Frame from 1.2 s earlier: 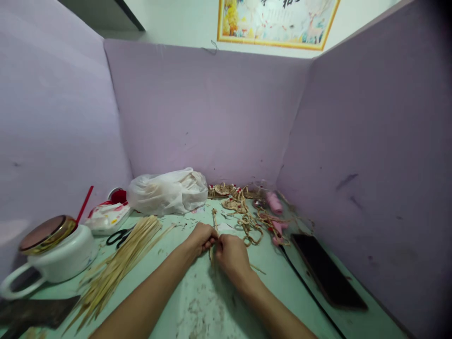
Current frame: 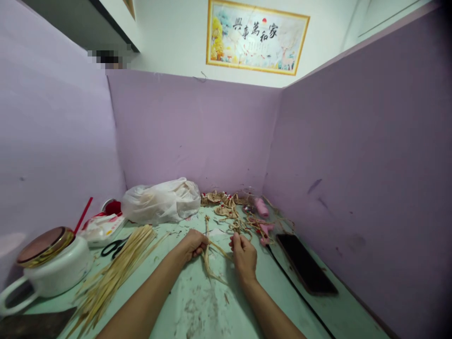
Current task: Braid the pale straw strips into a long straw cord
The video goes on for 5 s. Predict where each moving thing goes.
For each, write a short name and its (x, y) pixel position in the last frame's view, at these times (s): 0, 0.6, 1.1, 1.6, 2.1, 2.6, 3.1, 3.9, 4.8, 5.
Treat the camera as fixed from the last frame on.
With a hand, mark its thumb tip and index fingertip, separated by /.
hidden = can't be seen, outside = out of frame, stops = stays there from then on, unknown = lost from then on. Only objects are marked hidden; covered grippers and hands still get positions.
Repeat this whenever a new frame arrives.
left hand: (209, 242)/(206, 244) (208, 244)/(206, 244) (213, 240)/(207, 245) (216, 241)/(211, 246) (210, 243)/(207, 246) (206, 245)/(206, 246) (207, 246)/(204, 249) (215, 259)/(216, 254) (209, 245)/(207, 244) (209, 246)/(207, 242)
right hand: (237, 234)/(230, 242) (221, 240)/(220, 254) (220, 243)/(218, 255) (222, 239)/(221, 252) (228, 226)/(224, 228) (210, 244)/(211, 246) (210, 243)/(210, 246) (212, 245)/(212, 245) (215, 244)/(212, 245) (215, 246)/(214, 248)

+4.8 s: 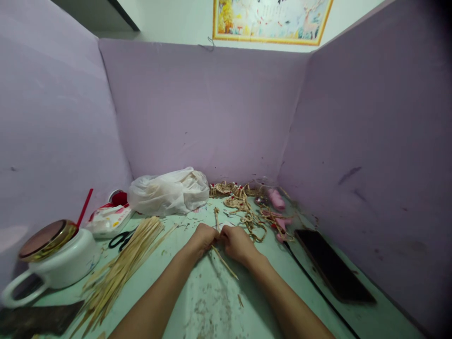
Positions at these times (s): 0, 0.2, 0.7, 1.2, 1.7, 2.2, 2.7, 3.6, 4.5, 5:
braided straw cord with loose ends: (217, 236) (217, 237) (214, 239) (215, 237) (218, 241) (218, 223) (219, 233) (219, 239) (217, 242) (217, 243)
left hand: (219, 239)/(217, 238) (219, 240)/(216, 236) (217, 239)/(214, 239) (217, 238)/(212, 238) (217, 243)/(215, 245) (230, 251)/(228, 241) (221, 237)/(223, 240) (219, 242)/(217, 243) (215, 244)/(214, 245) (205, 240)/(205, 243)

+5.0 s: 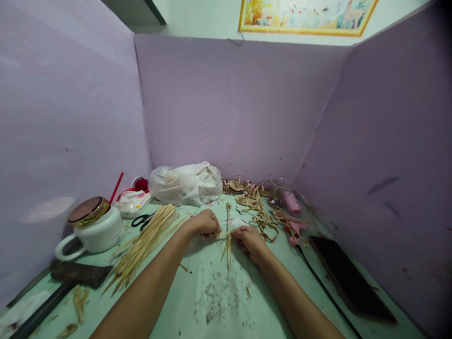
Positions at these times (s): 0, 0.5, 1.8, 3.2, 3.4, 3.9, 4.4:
single pale straw strip: hidden (179, 221) (209, 249) (233, 273) (239, 278) (258, 267) (252, 269)
left hand: (218, 231)/(218, 234) (181, 216)/(181, 215) (229, 233)/(225, 241) (229, 236)/(228, 234) (231, 236)/(231, 234) (230, 236)/(229, 236) (230, 235)/(227, 232)

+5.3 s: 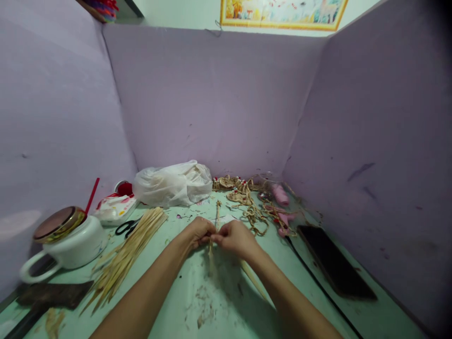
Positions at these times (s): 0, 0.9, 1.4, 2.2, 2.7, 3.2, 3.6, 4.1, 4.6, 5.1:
braided straw cord with loose ends: (216, 233) (217, 232) (218, 222) (220, 233) (220, 234) (219, 236) (218, 235) (218, 236) (218, 223) (220, 236)
left hand: (215, 234)/(211, 233) (213, 235)/(213, 238) (228, 246)/(229, 243) (219, 237)/(217, 237) (221, 238)/(220, 236) (219, 237)/(216, 238) (220, 237)/(215, 237) (216, 240)/(214, 242) unknown

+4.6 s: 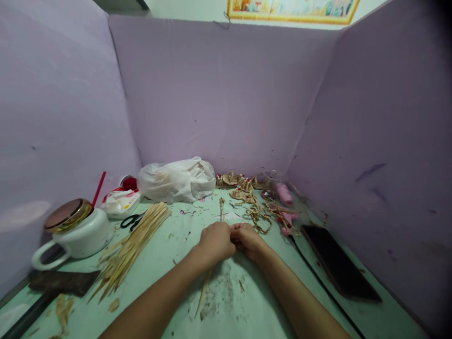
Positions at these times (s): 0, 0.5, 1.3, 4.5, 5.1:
braided straw cord with loose ends: (222, 219) (223, 232) (222, 234) (220, 228) (224, 232)
right hand: (228, 236)/(228, 234) (226, 236)/(225, 234) (227, 240)/(226, 243) (225, 211)/(223, 212) (229, 235)/(226, 239)

